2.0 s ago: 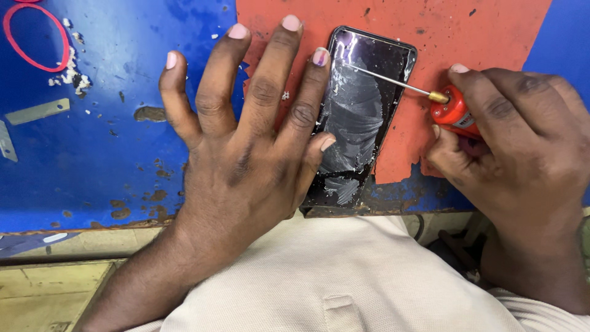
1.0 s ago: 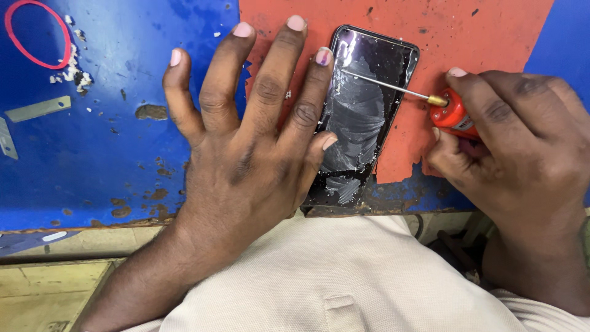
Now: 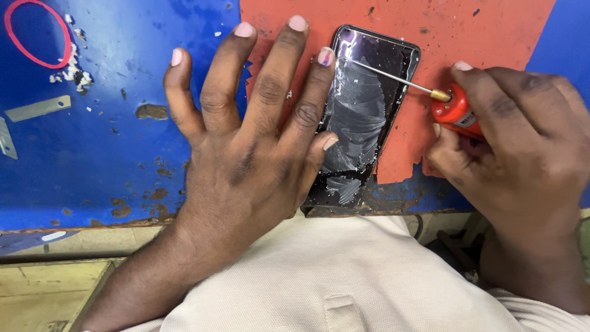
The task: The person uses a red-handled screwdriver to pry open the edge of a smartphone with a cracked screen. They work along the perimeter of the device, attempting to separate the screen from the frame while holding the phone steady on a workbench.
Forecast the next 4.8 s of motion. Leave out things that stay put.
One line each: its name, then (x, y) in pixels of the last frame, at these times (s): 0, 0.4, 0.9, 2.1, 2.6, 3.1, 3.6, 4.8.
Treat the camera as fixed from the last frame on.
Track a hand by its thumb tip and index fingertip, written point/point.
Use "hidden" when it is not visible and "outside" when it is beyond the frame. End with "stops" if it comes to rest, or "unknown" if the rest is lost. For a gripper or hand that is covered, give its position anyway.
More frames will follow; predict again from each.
red-handled screwdriver tool: (449, 102) (446, 105) (446, 101) (443, 112) (479, 99) (470, 113) (413, 172) (429, 108)
left hand: (335, 132)/(325, 63) (335, 133)/(323, 63) (336, 133)/(323, 63) (331, 134)/(317, 60) (322, 132)/(321, 27) (297, 110)/(270, 29) (298, 184)/(299, 175) (285, 131)/(273, 73)
right hand: (447, 125)/(466, 78) (448, 127)/(463, 81) (445, 124)/(465, 79) (443, 127)/(459, 86) (482, 140)/(496, 96) (460, 141)/(492, 104) (407, 170)/(416, 134) (444, 138)/(445, 97)

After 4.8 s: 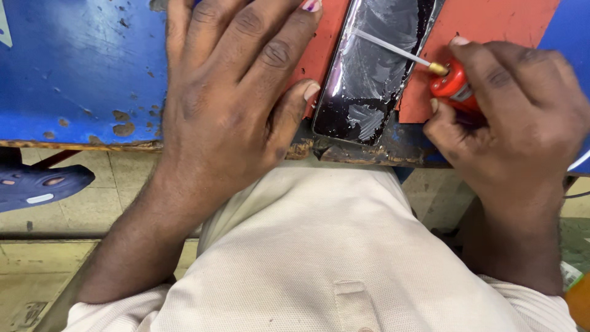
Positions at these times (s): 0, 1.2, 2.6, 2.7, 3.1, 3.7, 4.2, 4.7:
red-handled screwdriver tool: (447, 77) (442, 92) (451, 92) (430, 102) (416, 112) (416, 114) (415, 109) (409, 119)
left hand: (309, 85)/(308, 15) (311, 92)/(322, 25) (312, 169)/(289, 123) (301, 168)/(270, 140) (314, 120)/(299, 60) (316, 123)/(292, 46) (304, 127)/(275, 36) (304, 127)/(272, 40)
right hand: (458, 110)/(467, 65) (457, 111)/(460, 70) (453, 130)/(469, 83) (435, 130)/(453, 84) (413, 128)/(431, 87) (417, 130)/(428, 90) (417, 132)/(429, 89) (409, 137)/(418, 93)

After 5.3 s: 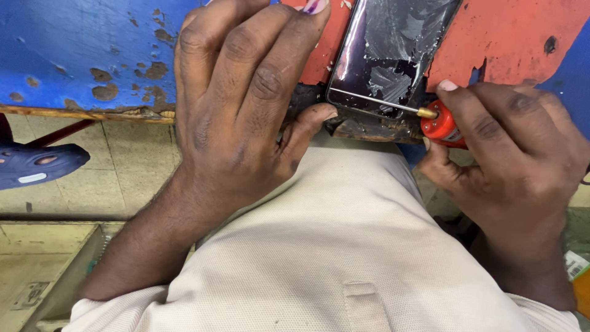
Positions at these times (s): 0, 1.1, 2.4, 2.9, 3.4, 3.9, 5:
red-handled screwdriver tool: (437, 120) (445, 131) (458, 129) (465, 126) (460, 118) stops
left hand: (324, 119)/(307, 27) (324, 118)/(303, 28) (323, 116)/(301, 21) (318, 116)/(295, 26) (337, 118)/(375, 65) (349, 131)/(390, 86) (352, 138)/(387, 93)
right hand: (435, 135)/(453, 92) (444, 141)/(460, 105) (458, 145)/(475, 108) (473, 152)/(484, 112) (468, 151)/(481, 104) (467, 145)/(482, 104) (466, 144)/(477, 104)

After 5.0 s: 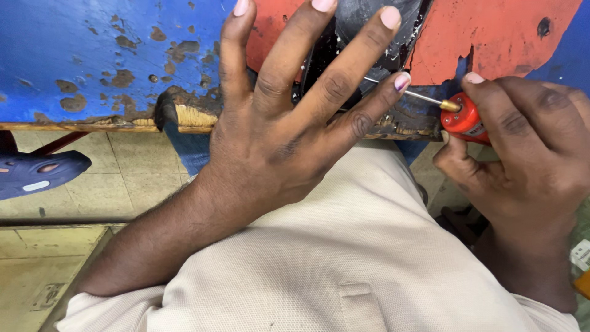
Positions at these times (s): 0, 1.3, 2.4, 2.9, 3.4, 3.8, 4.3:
left hand: (346, 134)/(381, 86) (348, 130)/(383, 88) (354, 131)/(382, 88) (344, 113)/(388, 70) (344, 113)/(390, 72) (347, 114)/(391, 70) (349, 120)/(393, 75)
right hand: (467, 137)/(478, 94) (462, 132)/(478, 98) (457, 132)/(474, 98) (461, 137)/(481, 95) (457, 138)/(478, 95) (452, 136)/(477, 95) (450, 135)/(475, 92)

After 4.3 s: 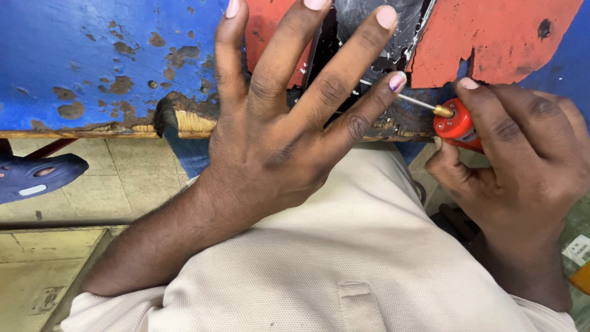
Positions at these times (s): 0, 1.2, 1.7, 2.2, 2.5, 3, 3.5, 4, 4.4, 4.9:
left hand: (346, 123)/(389, 79) (351, 134)/(382, 90) stops

